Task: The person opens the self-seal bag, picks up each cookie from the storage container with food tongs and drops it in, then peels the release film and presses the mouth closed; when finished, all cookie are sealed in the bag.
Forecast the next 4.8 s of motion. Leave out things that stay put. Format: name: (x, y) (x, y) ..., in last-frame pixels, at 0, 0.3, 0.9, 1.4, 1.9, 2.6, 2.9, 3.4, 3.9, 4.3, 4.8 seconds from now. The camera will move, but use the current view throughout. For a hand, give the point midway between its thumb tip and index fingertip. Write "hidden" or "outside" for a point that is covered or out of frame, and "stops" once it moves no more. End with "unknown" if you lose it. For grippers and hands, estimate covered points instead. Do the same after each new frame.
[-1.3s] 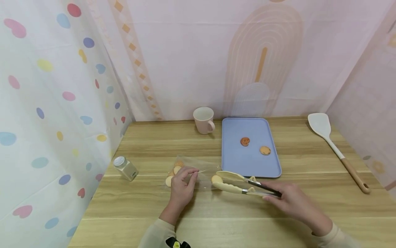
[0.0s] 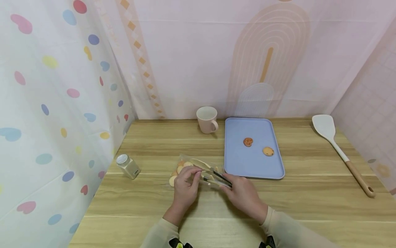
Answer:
cream-tipped food tongs: (210, 176) (212, 179) (216, 179) (215, 178) (215, 180) (228, 185) (252, 183) (285, 165) (280, 166) (271, 165) (275, 165)
golden chocolate-chip cookie: (268, 152) (268, 152) (268, 152) (268, 152) (268, 152) (268, 152) (268, 152) (268, 152) (265, 151) (253, 153) (253, 154)
right hand: (211, 179) (213, 182) (217, 183) (216, 182) (217, 184) (231, 187) (255, 189) (286, 173) (281, 173) (273, 172) (277, 170)

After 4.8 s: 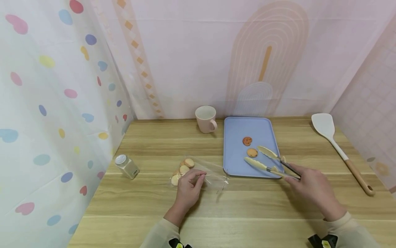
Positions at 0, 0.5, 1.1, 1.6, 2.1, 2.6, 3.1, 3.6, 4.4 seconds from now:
cream-tipped food tongs: (274, 164) (272, 162) (272, 163) (263, 182) (248, 189) (224, 180) (216, 177) (214, 177) (220, 180)
golden chocolate-chip cookie: (252, 153) (251, 153) (250, 154) (235, 171) (220, 182) (210, 176) (200, 171) (191, 167) (191, 167)
right hand: (276, 170) (273, 168) (274, 171) (268, 189) (250, 194) (226, 185) (219, 181) (216, 179) (222, 184)

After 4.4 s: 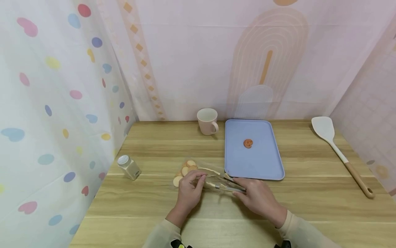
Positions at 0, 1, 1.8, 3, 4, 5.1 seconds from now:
cream-tipped food tongs: (221, 181) (272, 172) (264, 158) (256, 148) (263, 158) (265, 160)
right hand: (223, 185) (273, 178) (265, 163) (256, 154) (265, 164) (268, 166)

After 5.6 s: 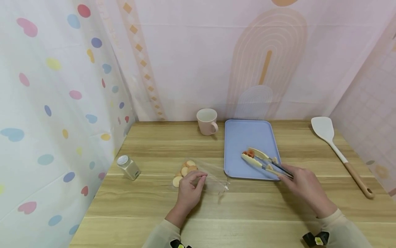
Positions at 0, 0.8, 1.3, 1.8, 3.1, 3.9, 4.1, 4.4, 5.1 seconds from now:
cream-tipped food tongs: (267, 163) (257, 191) (230, 186) (215, 182) (227, 185) (289, 176) (298, 172) (313, 172) (324, 174)
brown pretzel-shaped cookie: (249, 154) (232, 180) (209, 179) hidden hidden hidden hidden hidden hidden
right hand: (270, 169) (262, 197) (233, 188) (220, 184) (235, 188) (290, 183) (298, 178) (313, 177) (325, 180)

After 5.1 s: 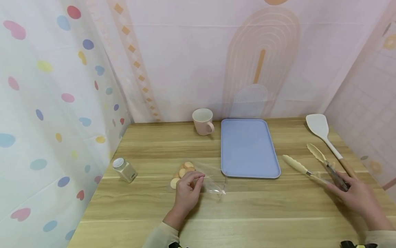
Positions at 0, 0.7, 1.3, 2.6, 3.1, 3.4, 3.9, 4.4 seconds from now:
cream-tipped food tongs: (319, 171) (311, 172) (313, 176) stops
clear self-seal bag: (200, 178) (200, 179) (202, 180) (203, 182) (205, 189) (208, 196) (211, 198) (211, 197)
pale round cookie: (189, 165) (189, 165) (189, 165) (192, 169) (190, 184) (190, 195) hidden hidden
golden chocolate-chip cookie: (191, 169) (191, 169) hidden (195, 177) (196, 189) (197, 199) stops
brown pretzel-shaped cookie: hidden hidden hidden (193, 190) (201, 202) (205, 211) stops
left hand: (194, 176) (194, 176) (196, 172) (177, 173) (179, 192) (182, 204) (210, 165) (213, 169)
right hand: (320, 177) (307, 178) (238, 182) (215, 175) stops

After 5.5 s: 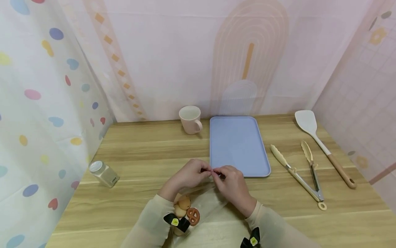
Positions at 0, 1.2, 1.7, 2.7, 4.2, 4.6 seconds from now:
clear self-seal bag: (200, 200) (200, 201) (200, 201) (200, 201) (195, 173) (192, 161)
golden chocolate-chip cookie: (184, 202) (184, 203) (184, 203) (184, 203) (187, 182) (182, 170)
brown pretzel-shaped cookie: (192, 216) (193, 216) (193, 216) (193, 216) (200, 182) (194, 169)
left hand: (203, 173) (203, 173) (204, 173) (206, 173) (176, 144) (165, 137)
right hand: (203, 172) (209, 173) (208, 172) (208, 173) (232, 153) (241, 147)

